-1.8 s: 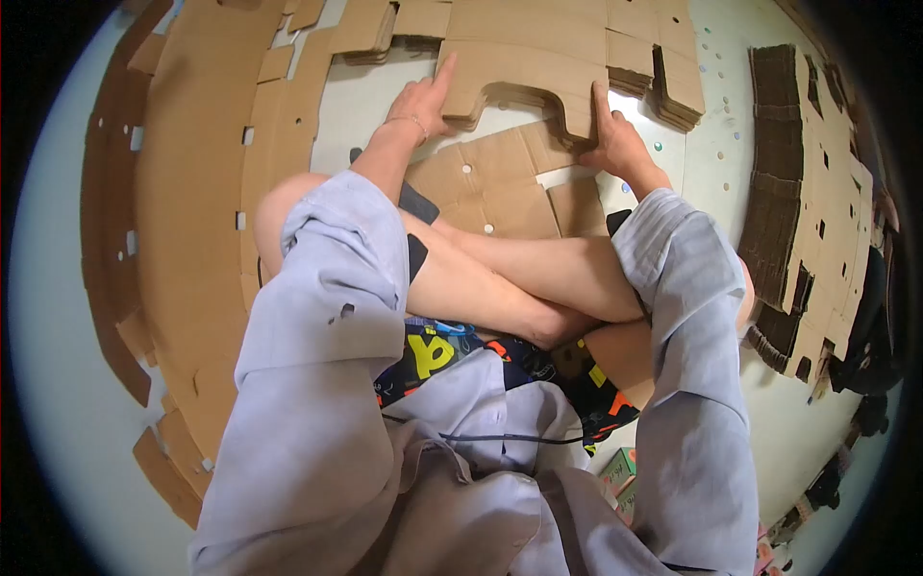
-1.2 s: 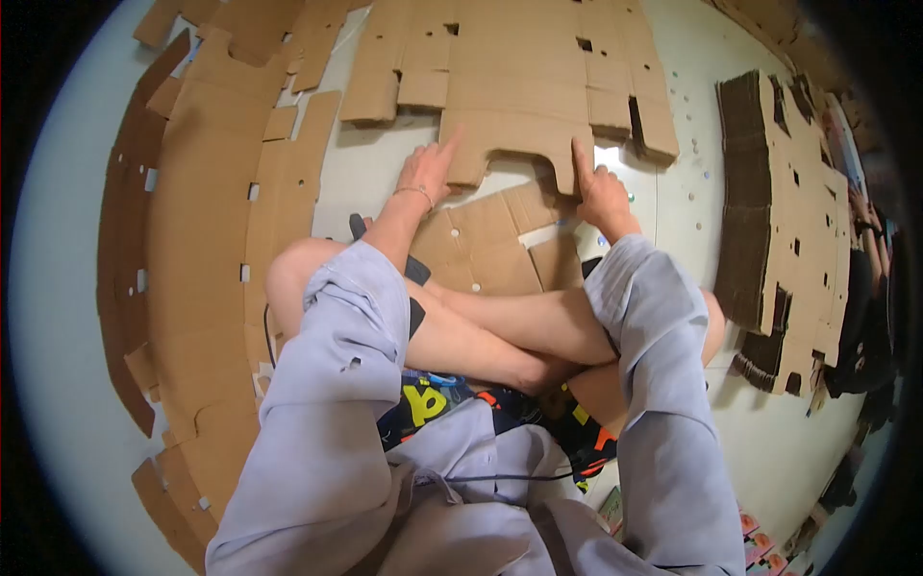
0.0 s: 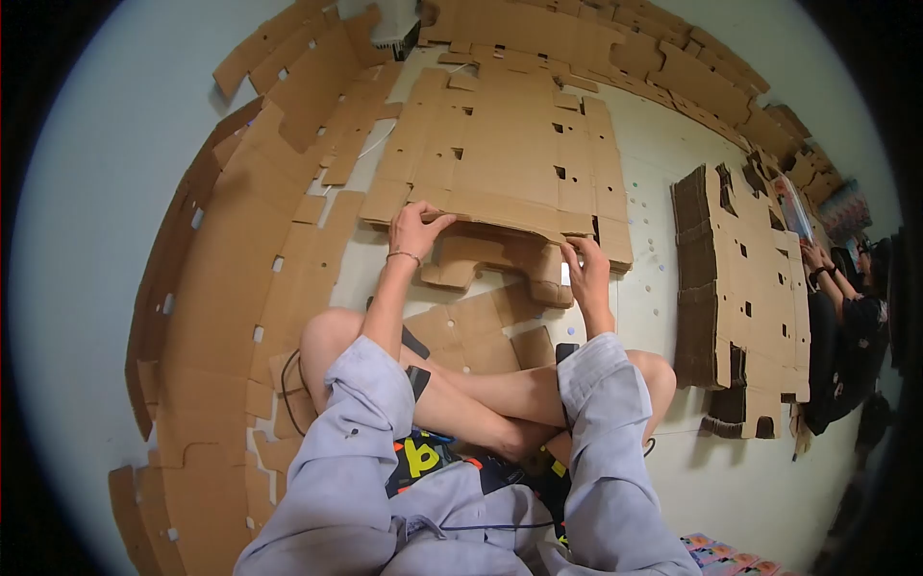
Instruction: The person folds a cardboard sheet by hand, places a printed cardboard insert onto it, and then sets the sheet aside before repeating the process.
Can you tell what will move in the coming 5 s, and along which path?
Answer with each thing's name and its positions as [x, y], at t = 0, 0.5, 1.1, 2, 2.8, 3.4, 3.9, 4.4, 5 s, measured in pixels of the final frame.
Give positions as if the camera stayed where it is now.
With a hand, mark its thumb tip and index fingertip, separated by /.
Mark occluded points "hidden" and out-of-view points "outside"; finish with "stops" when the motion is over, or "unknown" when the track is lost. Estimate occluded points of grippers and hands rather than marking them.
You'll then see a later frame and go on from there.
die-cut cardboard box sheet with printed side: [508, 141] [503, 150] [505, 156] [507, 163] [514, 174] [505, 164] [508, 179] [503, 162] [510, 179]
left hand: [452, 217]/[435, 215] [455, 211]/[415, 202] [462, 232]/[447, 220] [461, 218]/[411, 190] [463, 225]/[458, 231] [469, 238]/[456, 234] [466, 240]/[441, 240] [476, 249]/[476, 220] [496, 228]/[489, 216]
right hand: [565, 247]/[571, 240] [574, 236]/[590, 237] [543, 245]/[552, 239] [589, 238]/[588, 249] [554, 241]/[548, 250] [550, 246]/[554, 254] [541, 248]/[563, 254] [531, 247]/[538, 234] [521, 224]/[529, 223]

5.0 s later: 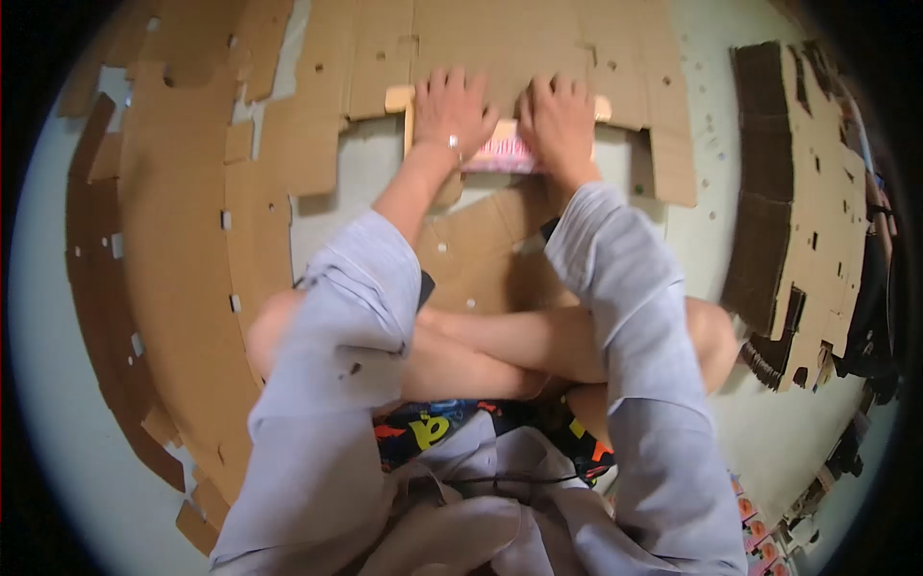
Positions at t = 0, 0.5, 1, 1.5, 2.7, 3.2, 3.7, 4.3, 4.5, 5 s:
die-cut cardboard box sheet with printed side: [502, 29] [495, 59] [492, 70] [495, 14] [495, 28] [511, 12] [501, 8] outside outside [500, 22]
left hand: [490, 104]/[476, 88] [501, 135]/[483, 107] [499, 148]/[482, 118] [382, 125]/[369, 101] [358, 92]/[382, 83] [423, 144]/[391, 61] [430, 125]/[395, 99] [427, 92]/[397, 85] [417, 69]/[397, 60] [411, 36]/[400, 31]
right hand: [529, 97]/[541, 94] [516, 133]/[527, 119] [516, 138]/[531, 126] [645, 117]/[643, 109] [687, 149]/[668, 94] [644, 138]/[658, 94] [609, 127]/[630, 120] [594, 97]/[617, 103] [593, 82]/[616, 73] [598, 48]/[608, 45]

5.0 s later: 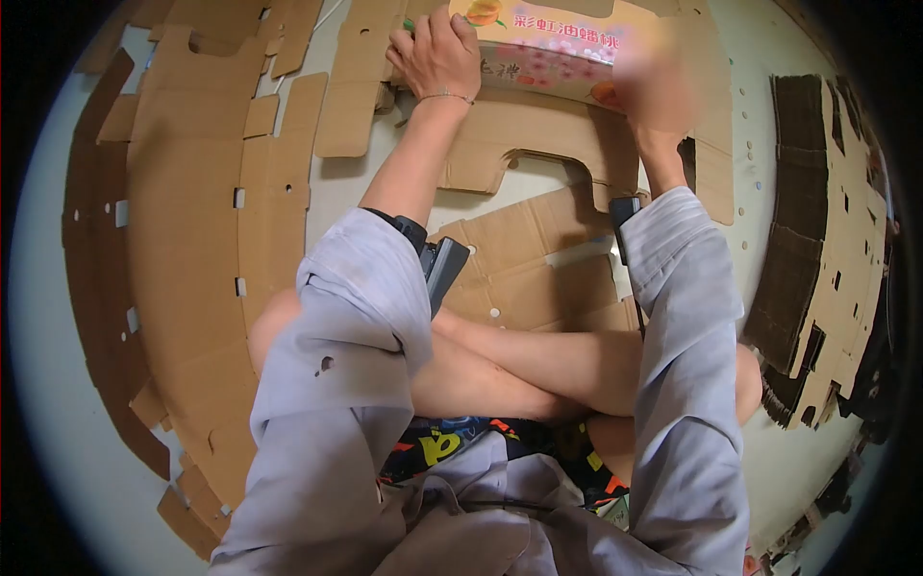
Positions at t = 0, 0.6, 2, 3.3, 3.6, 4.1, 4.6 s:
die-cut cardboard box sheet with printed side: [555, 17] [549, 14] outside [554, 32] [561, 26] [559, 18] [552, 28]
left hand: [460, 20]/[447, 14] [467, 23]/[451, 27] [423, 76]/[437, 87] [359, 86]/[335, 100] [363, 87]/[333, 99] [386, 55]/[372, 46] [471, 80]/[439, 39]
right hand: [653, 59]/[661, 57] [642, 50]/[654, 63] [726, 143]/[693, 162] [709, 152]/[712, 170] [712, 153]/[725, 170] [709, 133]/[717, 118] [675, 125]/[683, 84]

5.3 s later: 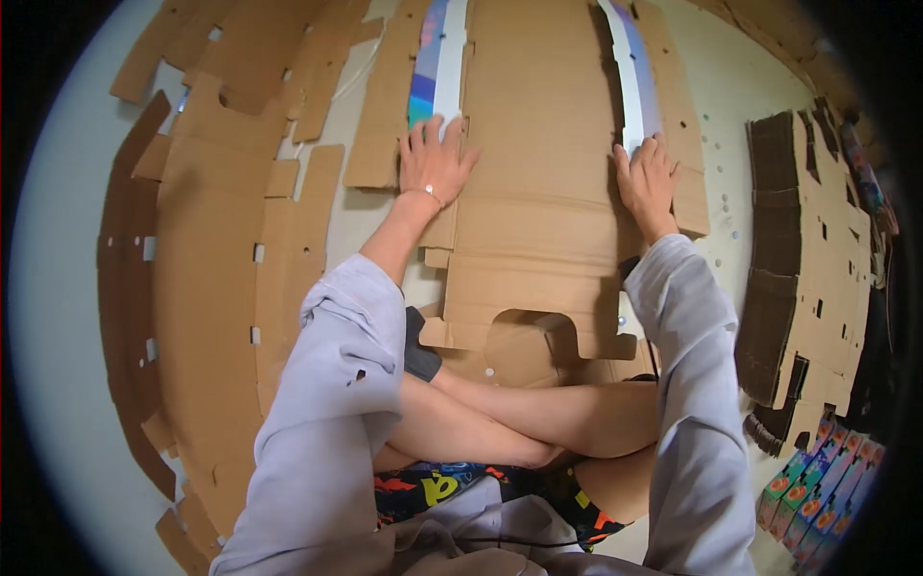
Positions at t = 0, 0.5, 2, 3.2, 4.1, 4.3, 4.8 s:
die-cut cardboard box sheet with printed side: [537, 104] [535, 105] [567, 114] [561, 126] [545, 118] [543, 120] [563, 117]
left hand: [471, 147]/[452, 115] [472, 146]/[455, 107] [443, 198]/[410, 181] [392, 166]/[419, 177] [462, 211]/[442, 179] [465, 261]/[489, 212] [483, 261]/[502, 207]
right hand: [622, 145]/[643, 133] [623, 153]/[648, 133] [699, 210]/[725, 204] [646, 242]/[661, 241] [628, 253]/[617, 209] [630, 261]/[614, 211] [665, 257]/[658, 230]

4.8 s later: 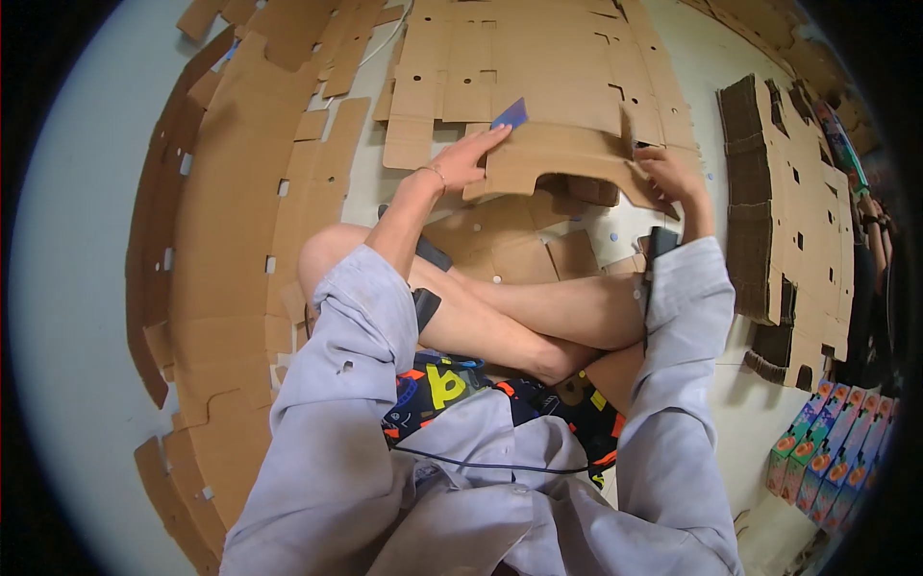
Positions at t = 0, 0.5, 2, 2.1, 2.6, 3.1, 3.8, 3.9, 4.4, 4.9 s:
die-cut cardboard box sheet with printed side: [551, 60] [542, 72] [564, 48] [561, 44] [551, 30] [545, 32] [544, 34] [541, 37] [529, 40] [535, 35]
left hand: [491, 174]/[506, 128] [476, 109]/[485, 123] [458, 148]/[474, 109] [460, 133]/[467, 107] [472, 111]/[471, 116] [474, 106]/[483, 117] [479, 103]/[483, 129] [479, 99]/[480, 130] [485, 102]/[459, 117] [481, 103]/[481, 89]
right hand: [642, 165]/[634, 150] [634, 158]/[631, 161] [634, 152]/[619, 148] [629, 154]/[611, 142] [606, 129]/[599, 136] [613, 124]/[596, 128] [614, 117]/[591, 127] [606, 112]/[590, 127] [585, 113]/[611, 141] [579, 118]/[602, 139]

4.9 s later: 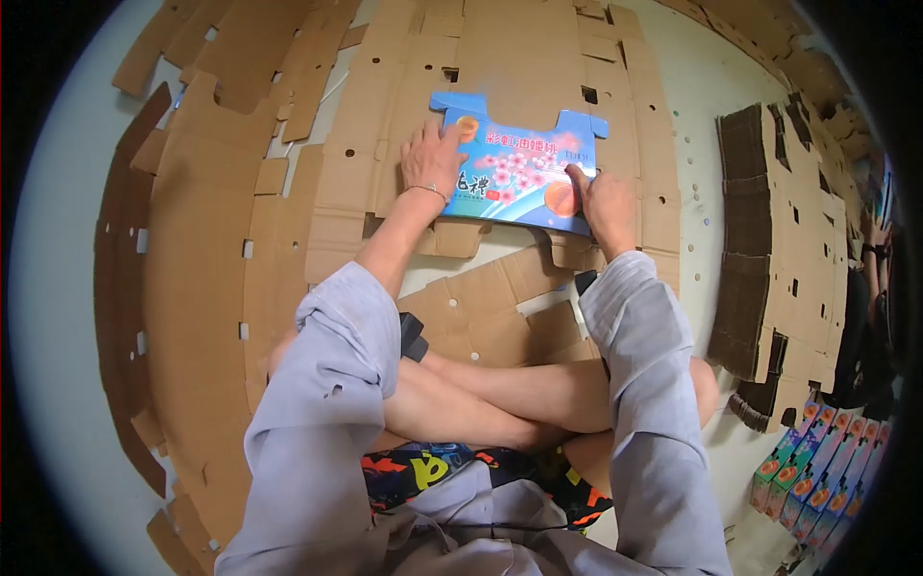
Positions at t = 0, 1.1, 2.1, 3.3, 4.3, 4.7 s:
die-cut cardboard box sheet with printed side: [519, 72] [499, 174] [516, 153] [518, 147] [520, 153] [517, 165]
left hand: [455, 160]/[455, 141] [508, 173]/[489, 145] [310, 208]/[313, 180] [414, 163]/[395, 130] [434, 175]/[402, 133] [460, 169]/[421, 137]
right hand: [567, 173]/[593, 194] [508, 185]/[530, 157] [687, 281]/[677, 273] [629, 209]/[643, 179] [622, 206]/[635, 196] [576, 185]/[617, 172]

